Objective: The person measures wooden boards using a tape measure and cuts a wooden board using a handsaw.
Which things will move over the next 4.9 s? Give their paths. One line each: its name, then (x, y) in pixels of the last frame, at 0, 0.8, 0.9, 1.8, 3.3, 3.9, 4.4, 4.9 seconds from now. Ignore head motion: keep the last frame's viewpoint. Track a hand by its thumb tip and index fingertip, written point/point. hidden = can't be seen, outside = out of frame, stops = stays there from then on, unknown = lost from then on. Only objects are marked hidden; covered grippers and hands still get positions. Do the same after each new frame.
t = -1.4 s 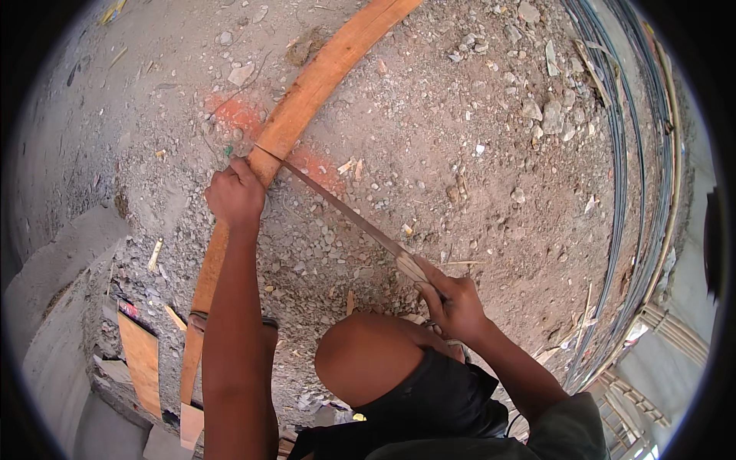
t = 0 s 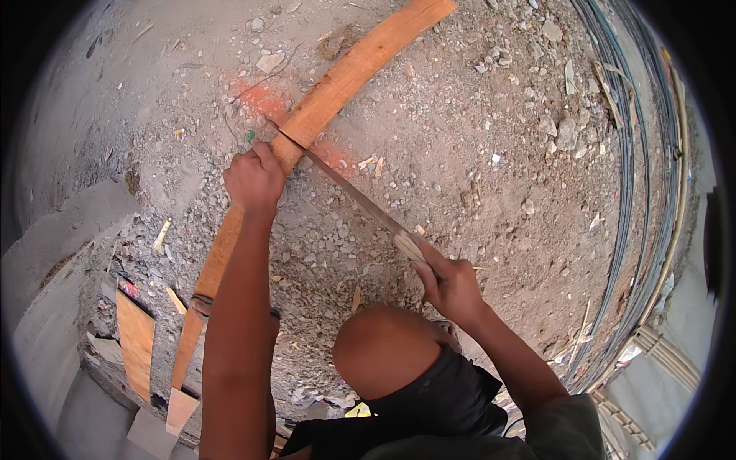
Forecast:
handsaw with wooden handle: (366, 204) (372, 212) (364, 200) (364, 210) (304, 135) (370, 210) (454, 184) (525, 166)
long wooden board: (223, 247) (223, 255) (224, 254) (223, 255) (234, 246) (222, 253) (219, 266) (195, 333)
short wooden board piece: (359, 62) (363, 63) (366, 59) (362, 62) (382, 61) (365, 64) stops
left hand: (263, 137)/(261, 158) (258, 143)/(262, 162) (260, 139)/(264, 158) (264, 143)/(266, 161) (277, 143)/(280, 159) (259, 147)/(262, 161) (283, 136)/(270, 135) (433, 197)/(416, 172)
right hand: (410, 255)/(408, 225) (416, 269)/(415, 239) (413, 258)/(410, 227) (408, 263)/(408, 232) (350, 190)/(352, 163) (396, 243)/(393, 216) (488, 279)/(493, 251) (527, 264)/(535, 237)

